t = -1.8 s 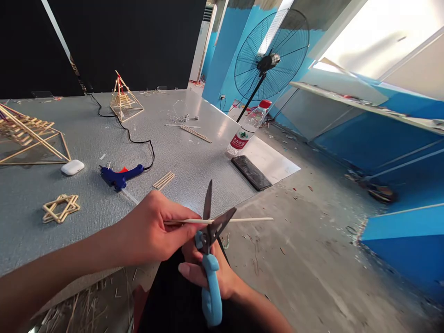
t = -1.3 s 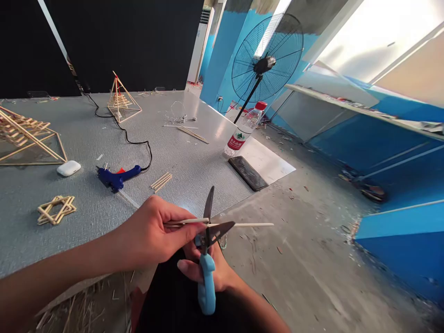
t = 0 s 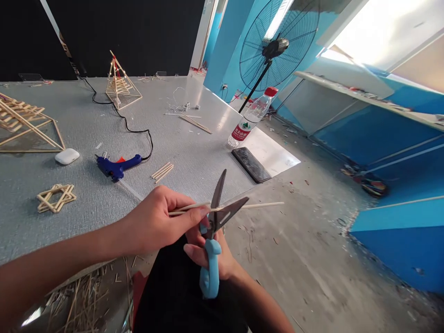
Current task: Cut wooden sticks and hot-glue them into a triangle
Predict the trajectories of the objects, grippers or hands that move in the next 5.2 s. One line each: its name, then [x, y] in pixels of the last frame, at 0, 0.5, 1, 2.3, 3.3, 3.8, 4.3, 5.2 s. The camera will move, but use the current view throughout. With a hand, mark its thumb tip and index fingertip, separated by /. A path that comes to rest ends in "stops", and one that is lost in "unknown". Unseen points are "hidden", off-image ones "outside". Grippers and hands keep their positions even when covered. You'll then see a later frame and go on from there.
blue-handled scissors: [212, 235] [213, 237] [210, 239] [212, 242] [232, 208] [208, 164] [207, 159] [205, 149]
long wooden stick: [234, 207] [231, 210] [232, 214] [233, 217] [257, 197] [238, 105] hidden [162, 113]
short wooden stick: [191, 207] [192, 209] [190, 207] [191, 213] [184, 203] [118, 163] hidden [135, 138]
left hand: [212, 216]/[214, 239] [212, 217]/[210, 242] [210, 218]/[210, 244] [212, 221]/[212, 247] [202, 203]/[190, 244] [152, 165]/[174, 199] unknown
right hand: [185, 254]/[205, 247] [188, 252]/[206, 247] [184, 257]/[203, 251] [186, 254]/[204, 249] [206, 206]/[210, 210] [208, 169]/[210, 162] unknown

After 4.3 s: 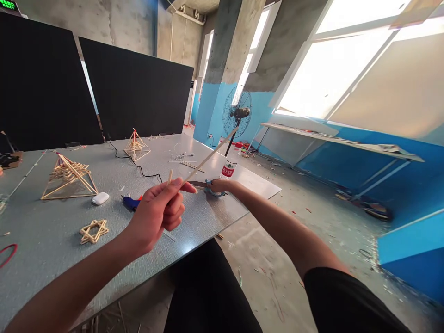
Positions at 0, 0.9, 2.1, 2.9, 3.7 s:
long wooden stick: [207, 160] [183, 165] [189, 187] [192, 186] [181, 199]
left hand: [184, 179]/[192, 195] [178, 180]/[179, 186] [177, 194]/[178, 203] [179, 192]/[181, 198] [184, 193]/[185, 202]

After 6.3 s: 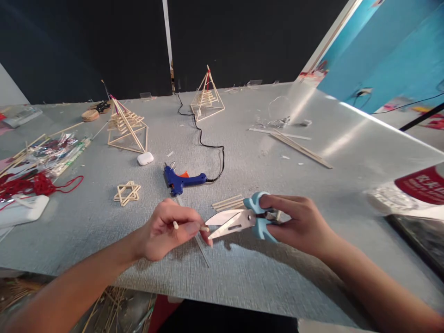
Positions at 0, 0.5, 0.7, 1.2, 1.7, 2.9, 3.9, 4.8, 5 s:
blue-handled scissors: [251, 218] [249, 221] [249, 221] [251, 222] [252, 220] [252, 224] [252, 221] [283, 172] [281, 183]
short wooden stick: [176, 225] [177, 226] [177, 227] [176, 226] [174, 219] [174, 224] [173, 218] [173, 203] [182, 200]
short wooden stick: [200, 228] [201, 231] [202, 232] [199, 230] [198, 228] [198, 238] [199, 228] [180, 202] [188, 199]
left hand: [201, 227]/[208, 247] [202, 228]/[212, 250] [201, 229]/[213, 251] [201, 228]/[212, 253] [199, 223]/[200, 250] [198, 232]/[193, 256] [199, 231]/[208, 242] [194, 206]/[174, 223] [199, 199]/[179, 222]
right hand: [259, 215]/[263, 216] [261, 217]/[261, 220] [261, 217]/[262, 221] [263, 217]/[264, 221] [259, 219]/[262, 219] [262, 220]/[263, 223] [261, 218]/[265, 222] [265, 182]/[278, 192] [276, 192]/[296, 203]

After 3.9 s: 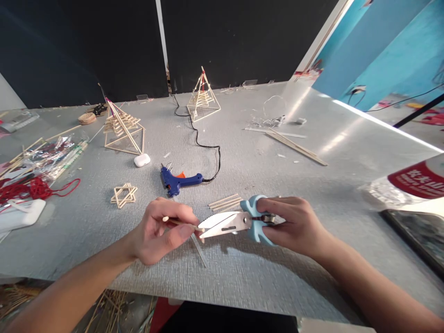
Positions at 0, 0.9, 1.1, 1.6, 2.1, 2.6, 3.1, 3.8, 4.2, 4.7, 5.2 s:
blue-handled scissors: [247, 220] [274, 170] [272, 181] [263, 186] [271, 178] [268, 203] [259, 218] [261, 223] [260, 225] [261, 221] [260, 226]
long wooden stick: hidden [270, 218] [270, 218] [270, 218] [236, 211] [227, 218] [203, 232] [204, 239] [196, 239] [200, 232] [200, 235]
short wooden stick: [167, 219] [168, 204] [177, 201] [188, 207] [194, 214] [208, 241] [179, 257] [172, 260] [168, 260] stops
short wooden stick: [193, 228] [175, 203] [183, 200] [196, 207] [199, 215] [211, 242] [181, 255] [177, 259] [172, 260] [171, 254] [170, 256]
left hand: [193, 231]/[202, 242] [188, 207]/[169, 224] [194, 199]/[174, 223] [206, 208]/[197, 232] [223, 223]/[224, 218] [216, 242]/[210, 251] [195, 251]/[215, 248] [193, 252]/[205, 255] [191, 252]/[201, 258] [192, 245]/[200, 247] [189, 248]/[202, 250]
right hand: [257, 217]/[260, 221] [260, 181]/[273, 191] [271, 190]/[291, 201] [280, 201]/[283, 201] [246, 209]/[255, 201] [241, 230]/[252, 218] [261, 220]/[268, 222] [266, 220]/[273, 225] [266, 221]/[272, 228] [255, 229]/[269, 227] [263, 225]/[270, 230]

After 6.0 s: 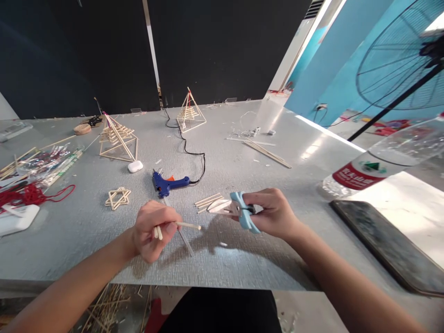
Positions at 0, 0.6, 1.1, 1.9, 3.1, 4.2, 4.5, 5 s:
blue-handled scissors: [237, 209] [232, 209] [235, 211] [234, 207] [233, 212] [251, 162] [251, 167] [252, 169]
long wooden stick: [186, 225] [182, 212] [187, 215] [184, 215] [184, 222] [182, 207] [188, 193] [193, 194]
short wooden stick: [156, 232] [164, 231] [164, 231] [162, 232] [161, 239] [161, 225] [168, 199] [175, 202]
short wooden stick: [160, 232] [166, 231] [166, 231] [164, 231] [163, 238] [163, 225] [171, 199] [178, 203]
left hand: [176, 228]/[182, 233] [175, 217]/[182, 215] [173, 220]/[188, 210] [174, 220]/[188, 213] [174, 226]/[189, 223] [175, 212]/[180, 220] [182, 197]/[183, 216] [187, 200]/[190, 211]
right hand: [230, 216]/[244, 219] [227, 216]/[242, 216] [231, 213]/[244, 215] [229, 214]/[242, 215] [236, 212]/[242, 215] [243, 177]/[254, 181] [257, 179]/[258, 179] [259, 178]/[257, 174]

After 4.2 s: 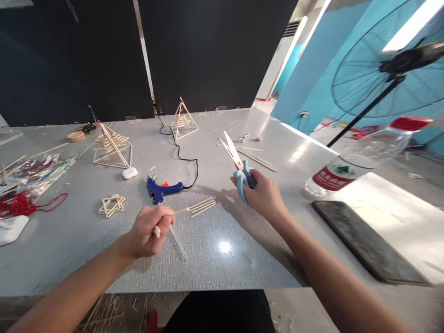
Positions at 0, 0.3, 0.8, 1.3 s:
blue-handled scissors: [240, 168] [240, 173] [241, 175] [251, 179]
long wooden stick: [176, 213] [181, 199] [186, 200] [194, 221]
short wooden stick: [156, 230] [163, 205] [170, 208] [179, 225]
short wooden stick: [158, 230] [165, 205] [172, 209] [181, 227]
left hand: [169, 217]/[175, 225] [176, 203]/[177, 221] [181, 205]/[184, 217] [195, 227]/[194, 236]
right hand: [233, 182]/[244, 186] [247, 183]/[248, 184] [249, 183]/[247, 179] [207, 217]/[205, 216]

